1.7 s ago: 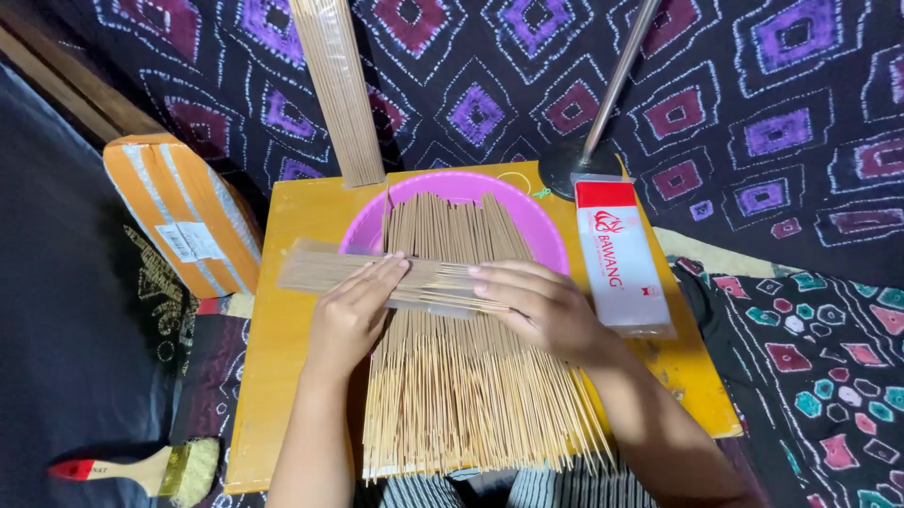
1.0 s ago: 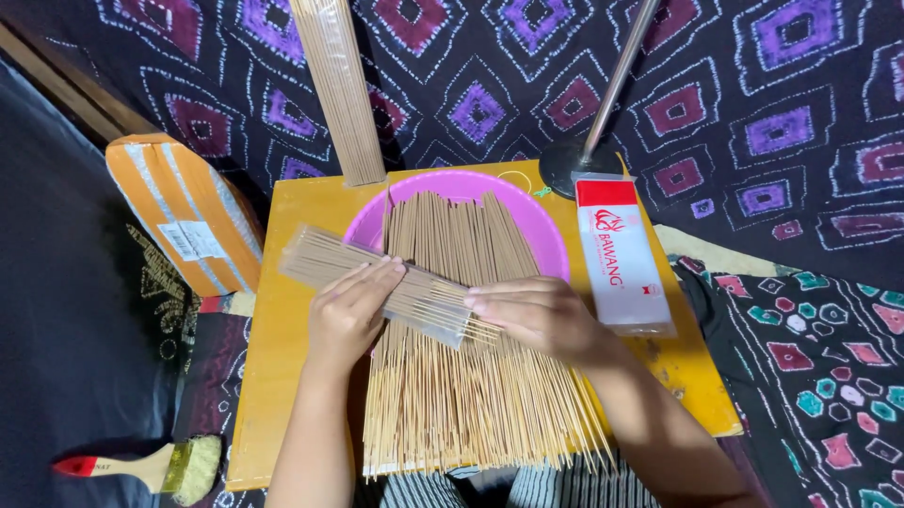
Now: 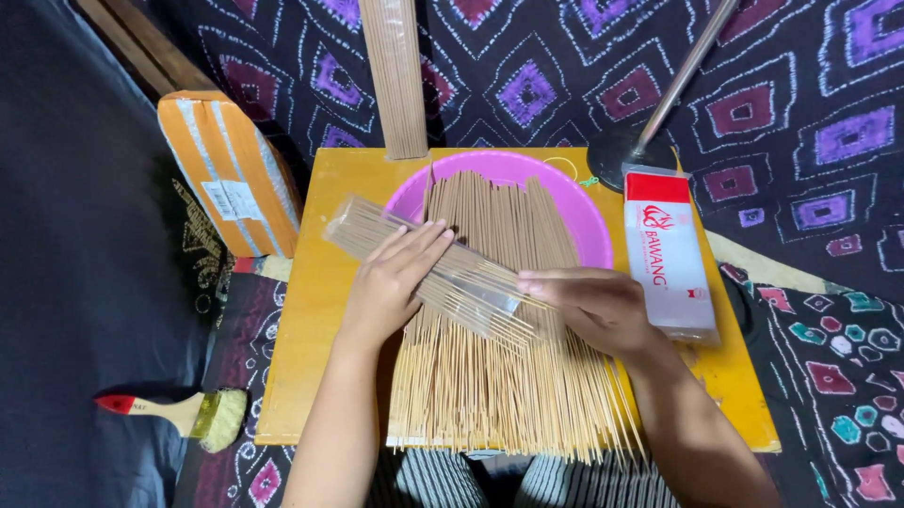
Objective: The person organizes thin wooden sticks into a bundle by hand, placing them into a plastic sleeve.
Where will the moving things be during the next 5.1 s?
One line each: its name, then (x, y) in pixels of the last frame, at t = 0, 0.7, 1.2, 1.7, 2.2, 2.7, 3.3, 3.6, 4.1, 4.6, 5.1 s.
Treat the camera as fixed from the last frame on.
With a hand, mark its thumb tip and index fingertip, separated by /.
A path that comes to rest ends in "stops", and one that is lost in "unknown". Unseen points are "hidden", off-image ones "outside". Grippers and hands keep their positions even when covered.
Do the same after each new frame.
clear plastic sleeve of sticks: (428, 271) (428, 276) (429, 275) (392, 246) (404, 246) (402, 247) (403, 249) (403, 252) (411, 251) (414, 255) (414, 257)
thin wooden stick: hidden hidden hidden hidden hidden (546, 277) (738, 194) (721, 204) (616, 214) (505, 236) (449, 253)
left hand: (422, 275)/(453, 234) (420, 279)/(458, 242) (428, 258)/(452, 238) (372, 237)/(394, 207) (377, 251)/(405, 217) (380, 261)/(400, 216) (389, 259)/(402, 225) (390, 260)/(402, 226) (395, 260)/(415, 231) (398, 262)/(421, 235) (400, 261)/(424, 238)
right hand: (541, 295)/(527, 281) (532, 302)/(514, 299) (538, 311)/(520, 308) (533, 333)/(525, 335) (525, 339)/(518, 346) (557, 306)/(541, 304) (819, 205)/outside (784, 195)/outside (645, 213)/(784, 208) (619, 220)/(621, 208) (539, 258)/(527, 242)

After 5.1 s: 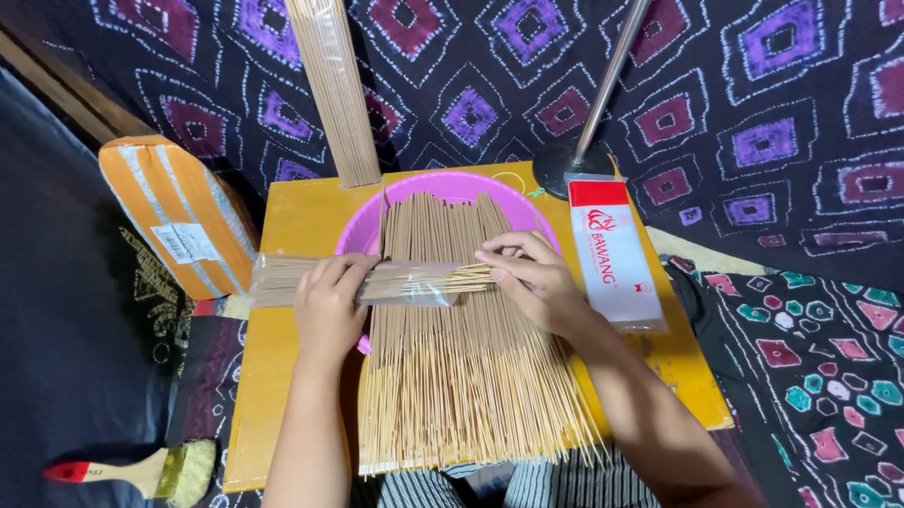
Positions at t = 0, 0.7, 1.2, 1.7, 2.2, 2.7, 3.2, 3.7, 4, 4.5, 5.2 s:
clear plastic sleeve of sticks: (371, 281) (354, 273) (357, 275) (359, 273) (360, 275) (367, 277) (367, 276) (366, 276) (370, 279) (377, 284) (368, 274)
thin wooden stick: hidden hidden (602, 350) (611, 372) (696, 295) (661, 188) (614, 192) (610, 206) (526, 222) (416, 265) hidden
left hand: (359, 286)/(380, 261) (348, 283)/(348, 256) (354, 287)/(359, 255) (358, 279)/(362, 252) (366, 275)/(361, 250) (373, 285)/(364, 249) (369, 286)/(358, 247) (372, 282)/(360, 249) (377, 287)/(377, 257) (387, 285)/(389, 271) (369, 277)/(375, 256)
right hand: (489, 269)/(475, 255) (594, 224)/(583, 223) (634, 365)/(614, 357) (642, 428)/(623, 410) (773, 339)/(758, 329) (768, 175)/(859, 164) (718, 173)/(804, 159) (718, 188)/(791, 177) (626, 198)/(672, 183) (504, 254)/(504, 244) (522, 309)/(504, 318)

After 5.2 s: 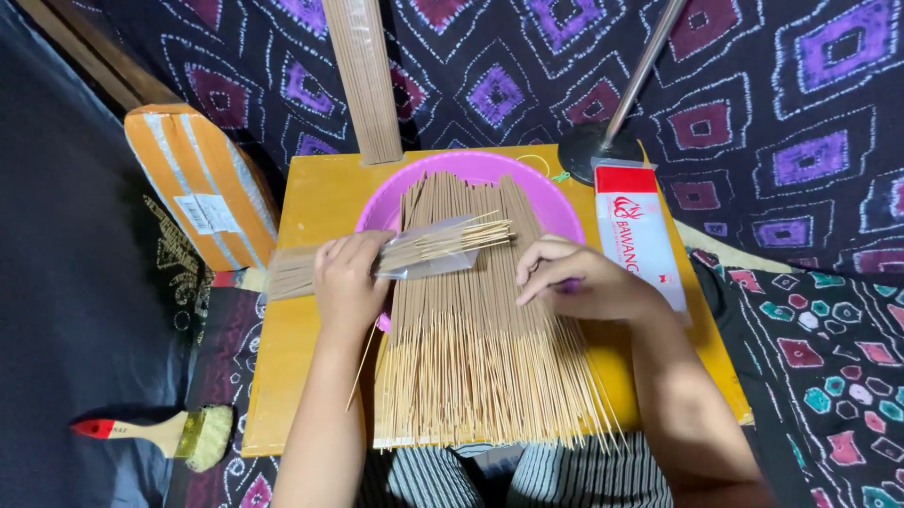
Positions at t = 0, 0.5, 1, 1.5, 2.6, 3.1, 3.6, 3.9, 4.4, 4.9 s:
thin wooden stick: hidden hidden (594, 229) (658, 160) (599, 199) (467, 227) (419, 245) hidden hidden hidden
left hand: (387, 258)/(394, 237) (386, 259)/(396, 238) (381, 258)/(389, 237) (377, 266)/(377, 231) (396, 264)/(387, 227) (396, 265)/(398, 232) (398, 266)/(401, 237) (388, 258)/(392, 229) stops
right hand: (543, 298)/(523, 306) (526, 375)/(517, 365) (586, 228)/(586, 224) (742, 190)/(820, 199) (705, 179)/(774, 158) (581, 207)/(584, 195) (517, 247)/(514, 232) (536, 321)/(523, 325) (528, 333)/(518, 337) (636, 195)/(672, 189)

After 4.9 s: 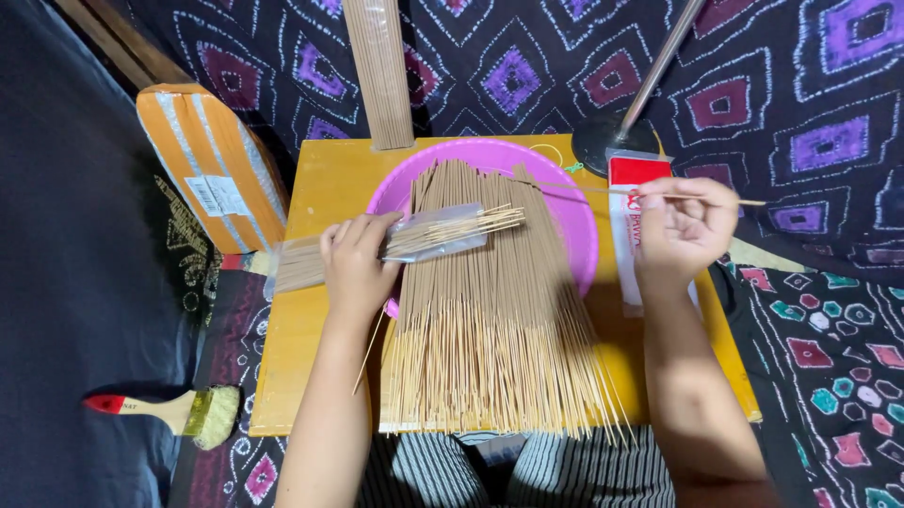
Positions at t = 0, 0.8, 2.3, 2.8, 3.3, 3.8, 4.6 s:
thin wooden stick: (629, 192) (672, 189) (504, 215) (428, 239) (424, 240) hidden hidden
left hand: (395, 248)/(402, 217) (400, 248)/(396, 219) (402, 253)/(410, 223) (394, 254)/(423, 226) (392, 253)/(419, 224) (389, 251)/(411, 222) (395, 247)/(411, 224)
right hand: (653, 187)/(691, 182) (766, 186)/(859, 181) (622, 193)/(635, 188) (523, 243)/(524, 232) (525, 246)/(523, 235) (549, 299)/(536, 304) (544, 279)/(542, 279)

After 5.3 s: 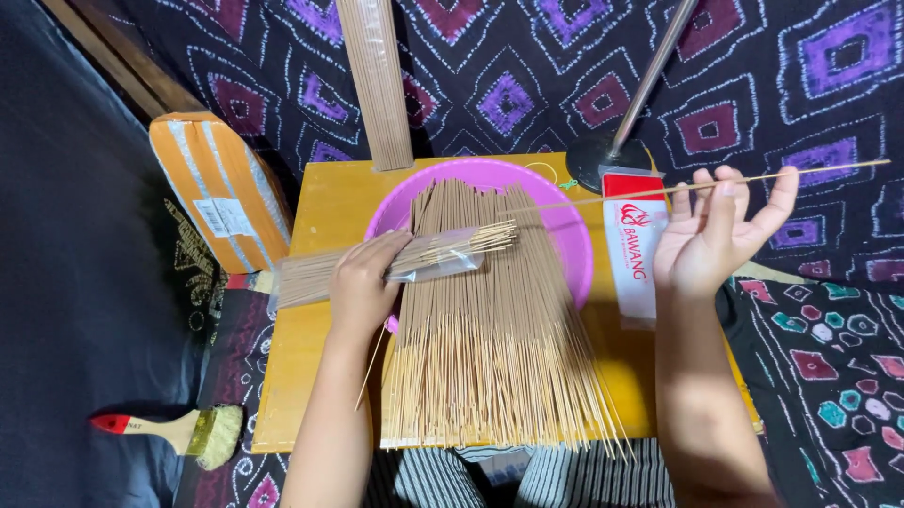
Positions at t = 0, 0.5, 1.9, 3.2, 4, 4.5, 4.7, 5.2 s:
thin wooden stick: (685, 188) (640, 204) (600, 216) (556, 225) hidden hidden hidden hidden
thin wooden stick: hidden hidden hidden hidden hidden hidden (507, 323) (611, 217)
right hand: (731, 189)/(791, 174) (681, 193)/(778, 175) (609, 212)/(736, 190) (668, 202)/(694, 172) (537, 311)/(505, 321) (522, 348)/(502, 350) (522, 352)/(511, 352) (635, 222)/(646, 228)

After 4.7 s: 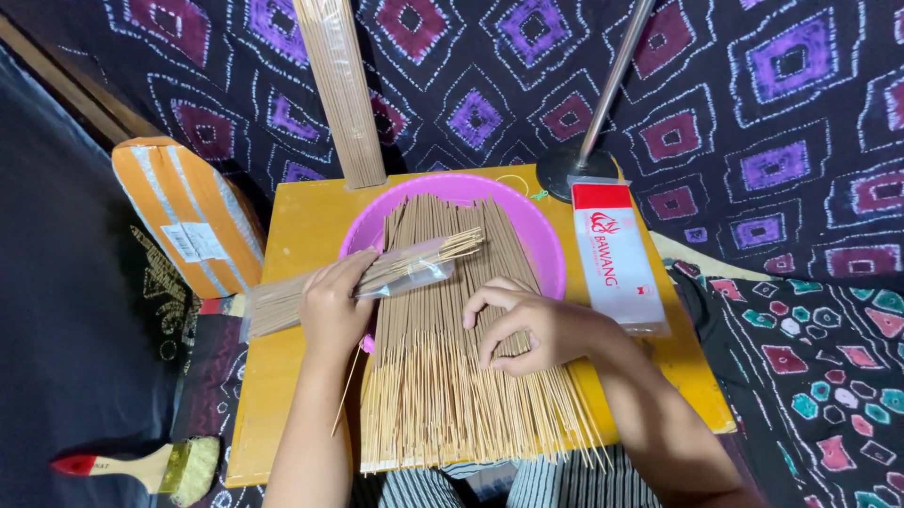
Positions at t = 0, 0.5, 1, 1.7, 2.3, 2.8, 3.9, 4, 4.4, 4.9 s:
clear plastic sleeve of sticks: (363, 279) (365, 282) (361, 283) (366, 283) (367, 283) (367, 287) (382, 271) (384, 274) (382, 277) (364, 265)
thin wooden stick: (480, 339) (573, 230) (613, 211) (624, 218) (539, 236) hidden hidden hidden hidden hidden
left hand: (367, 280)/(378, 256) (369, 282)/(380, 256) (371, 284)/(375, 255) (365, 287)/(374, 253) (375, 283)/(371, 250) (389, 286)/(391, 262) (355, 259)/(355, 265) (358, 263)/(356, 273) (361, 258)/(358, 266) (344, 250)/(345, 257)
right hand: (496, 366)/(485, 368) (596, 234)/(607, 238) (702, 203)/(758, 195) (699, 201)/(776, 191) (570, 228)/(662, 198) (483, 253)/(484, 246) (527, 244)/(522, 228) (529, 243)/(524, 214) (539, 259)/(525, 212) (532, 270)/(525, 269)

